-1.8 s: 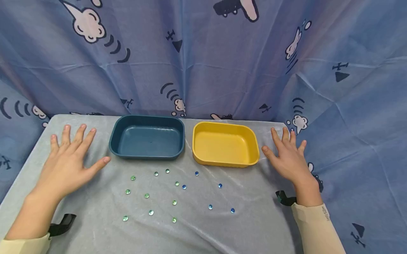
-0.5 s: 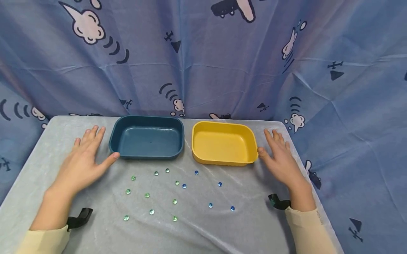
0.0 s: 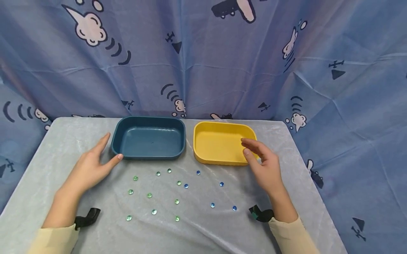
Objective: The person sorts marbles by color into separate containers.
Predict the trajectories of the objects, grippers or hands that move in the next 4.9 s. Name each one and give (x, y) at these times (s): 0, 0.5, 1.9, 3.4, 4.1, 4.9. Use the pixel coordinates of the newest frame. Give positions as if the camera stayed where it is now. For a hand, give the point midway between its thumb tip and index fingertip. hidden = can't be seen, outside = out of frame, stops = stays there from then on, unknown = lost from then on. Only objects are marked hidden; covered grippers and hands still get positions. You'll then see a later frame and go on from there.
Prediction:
green glass marble: (169, 171) (169, 171) (170, 171) (168, 170) (168, 148) (170, 137)
right hand: (249, 145) (206, 159) (174, 171) (171, 173) (173, 152) (176, 143)

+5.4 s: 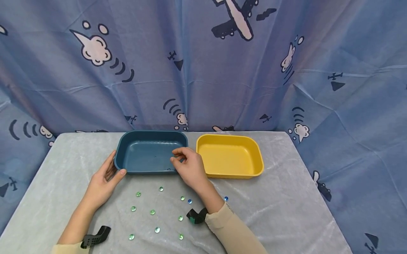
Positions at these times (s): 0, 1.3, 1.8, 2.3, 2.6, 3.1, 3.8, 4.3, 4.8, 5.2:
right hand: (179, 156) (172, 170) (168, 184) (166, 188) (166, 188) (166, 189) (166, 189) (164, 190) (160, 192) (159, 189)

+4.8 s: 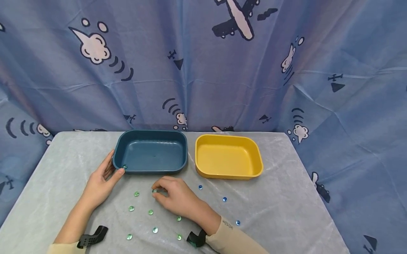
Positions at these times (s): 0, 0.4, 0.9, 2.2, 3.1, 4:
green glass marble: (155, 190) (153, 188) (156, 174) (174, 150) (174, 169) (174, 169)
right hand: (159, 192) (158, 189) (161, 176) (179, 150) (181, 156) (180, 184)

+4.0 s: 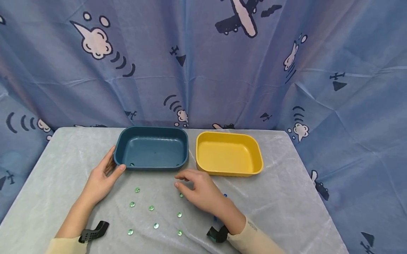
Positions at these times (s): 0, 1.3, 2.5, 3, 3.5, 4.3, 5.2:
green glass marble: (181, 195) (182, 195) (181, 196) (181, 196) (179, 195) (176, 181) (174, 152)
right hand: (182, 181) (186, 195) (186, 196) (185, 197) (184, 196) (182, 181) (181, 153)

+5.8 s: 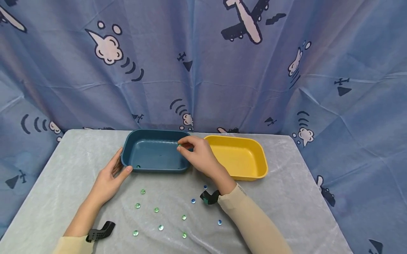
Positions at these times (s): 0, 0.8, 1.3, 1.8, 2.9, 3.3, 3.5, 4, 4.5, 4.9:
green glass marble: (179, 145) (184, 164) stops
right hand: (184, 146) (183, 146) (176, 153) (168, 169) (185, 211) (187, 216) stops

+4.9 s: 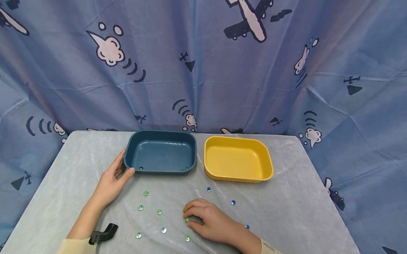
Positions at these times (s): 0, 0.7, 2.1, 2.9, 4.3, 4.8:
green glass marble: (186, 219) (186, 220) (183, 190) (177, 169) (175, 146) (177, 164)
right hand: (192, 221) (191, 222) (188, 191) (183, 170) (182, 146) (182, 146)

